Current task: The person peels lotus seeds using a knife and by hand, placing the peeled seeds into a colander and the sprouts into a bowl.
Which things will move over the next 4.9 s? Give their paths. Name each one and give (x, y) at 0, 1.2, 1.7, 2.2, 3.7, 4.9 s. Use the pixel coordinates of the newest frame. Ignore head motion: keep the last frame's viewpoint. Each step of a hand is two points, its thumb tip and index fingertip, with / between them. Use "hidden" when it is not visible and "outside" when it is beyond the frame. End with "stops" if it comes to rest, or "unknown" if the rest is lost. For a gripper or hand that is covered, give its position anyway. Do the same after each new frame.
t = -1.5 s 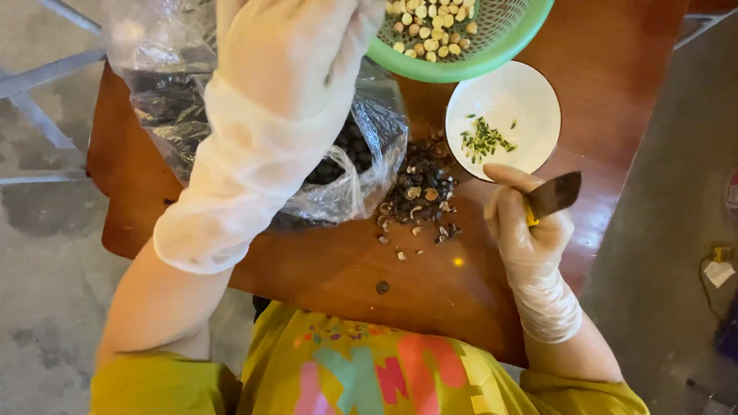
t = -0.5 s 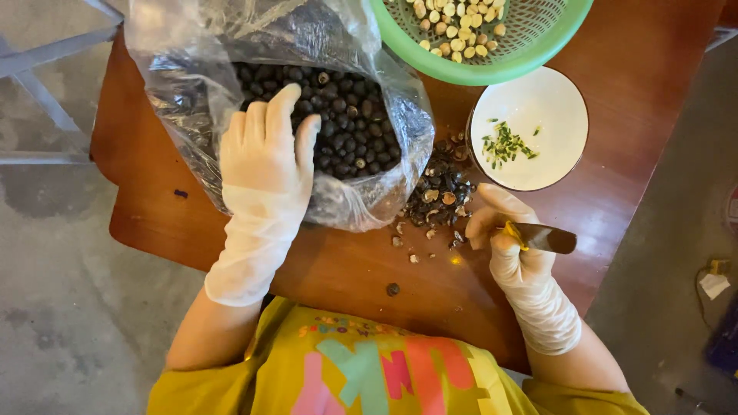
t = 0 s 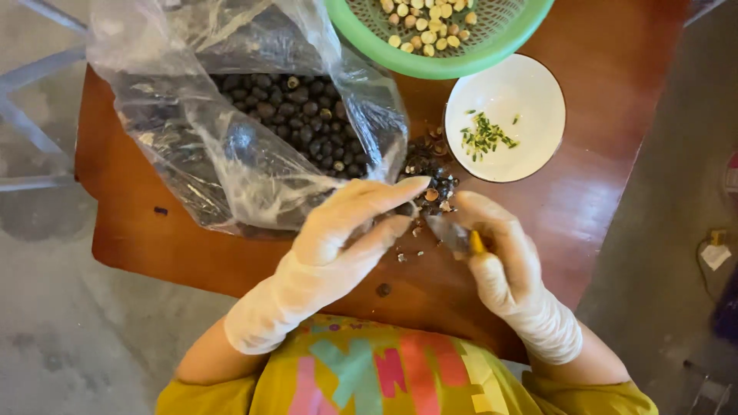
small knife with yellow handle: (461, 239) (437, 246) (439, 250) (442, 255) (451, 240) (433, 259)
lotus seed: (405, 209) hidden (434, 230) (435, 234) (429, 236) (428, 236)
left hand: (401, 230)/(418, 181) (427, 240)/(425, 226) (419, 244)/(430, 236) (436, 244)/(435, 247) (431, 244)/(428, 241) (419, 249)/(430, 225)
right hand: (485, 263)/(472, 196) (451, 262)/(440, 232) (445, 266)/(447, 223) (450, 272)/(444, 235) (472, 267)/(456, 219) (444, 275)/(441, 229)

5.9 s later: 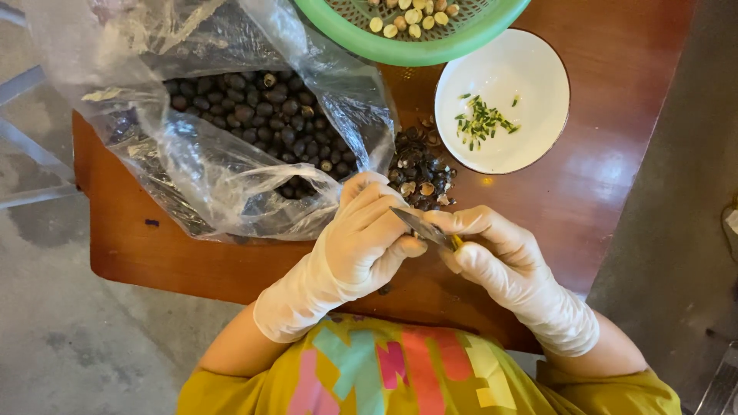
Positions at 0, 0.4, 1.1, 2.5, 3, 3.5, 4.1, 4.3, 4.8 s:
small knife with yellow handle: (438, 235) (432, 243) (428, 245) (425, 243) (431, 231) (426, 246) (424, 238) (429, 229) (437, 227)
lotus seed: (416, 234) (414, 220) (413, 219) (416, 222) (415, 230) (415, 225) (419, 230) stops
left hand: (428, 245)/(419, 225) (406, 235)/(421, 208) (406, 234)/(420, 203) (404, 236)/(413, 220) (417, 238)/(414, 218) (404, 233)/(409, 218) (400, 232)/(409, 223) (423, 234)/(410, 228) (430, 242)/(416, 225)
right hand: (466, 252)/(443, 225) (450, 256)/(441, 214) (442, 259)/(435, 213) (440, 258)/(435, 221) (458, 248)/(439, 231) (438, 262)/(433, 211) (446, 252)/(434, 223) (458, 244)/(431, 227) (466, 246)/(434, 227)

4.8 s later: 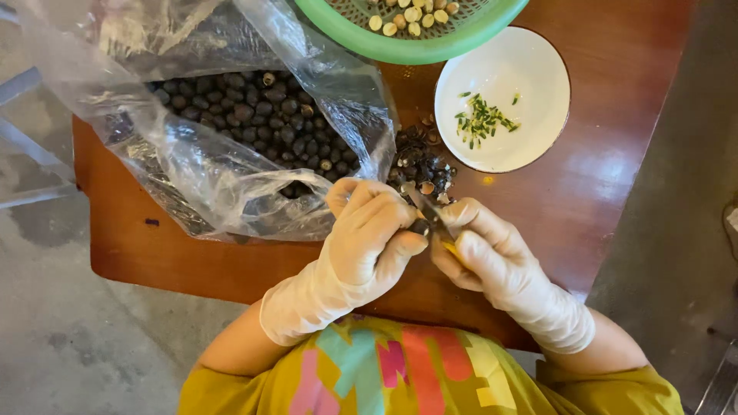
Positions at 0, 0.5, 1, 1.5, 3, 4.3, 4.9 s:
small knife with yellow handle: (437, 225) (426, 244) (438, 230) (421, 234) (426, 240) stops
left hand: (430, 240)/(415, 223) (422, 233)/(422, 231) (420, 249)/(420, 253) (413, 232)/(418, 214) (405, 229)/(408, 218) (419, 229)/(415, 225) (408, 238)/(411, 224)
right hand: (467, 243)/(435, 224) (453, 264)/(421, 221) (468, 245)/(433, 233) (448, 251)/(437, 227) (445, 256)/(430, 209) (445, 255)/(434, 220) (443, 258)/(432, 212)

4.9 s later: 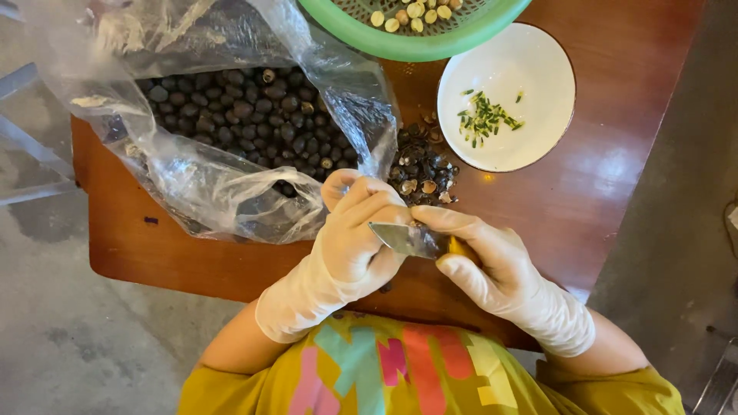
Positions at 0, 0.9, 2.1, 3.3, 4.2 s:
small knife with yellow handle: (427, 243) (427, 251) (424, 238) (439, 236) (435, 221)
right hand: (444, 258)/(433, 211) (441, 265)/(437, 231) (448, 253)/(433, 219) (460, 247)/(425, 212) (453, 237)/(440, 196)

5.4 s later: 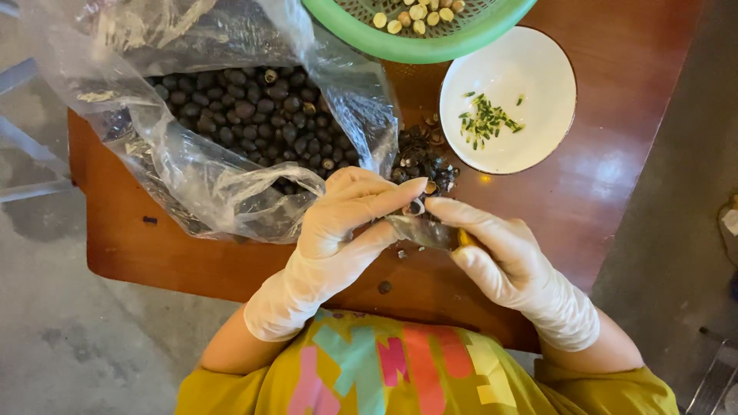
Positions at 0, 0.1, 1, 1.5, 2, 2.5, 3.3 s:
small knife with yellow handle: (438, 235) (433, 236) (428, 235) (435, 218) (432, 236) (433, 230) (427, 241)
left hand: (399, 232)/(420, 188) (398, 235)/(420, 190) (409, 233)/(423, 192) (412, 227)/(424, 202) (398, 217)/(411, 195) (406, 228)/(413, 212) (402, 229)/(420, 209)
right hand: (455, 250)/(441, 200) (451, 250)/(438, 204) (451, 247)/(434, 208) (460, 235)/(438, 205) (451, 252)/(438, 204) (455, 247)/(434, 212) (443, 257)/(436, 209)

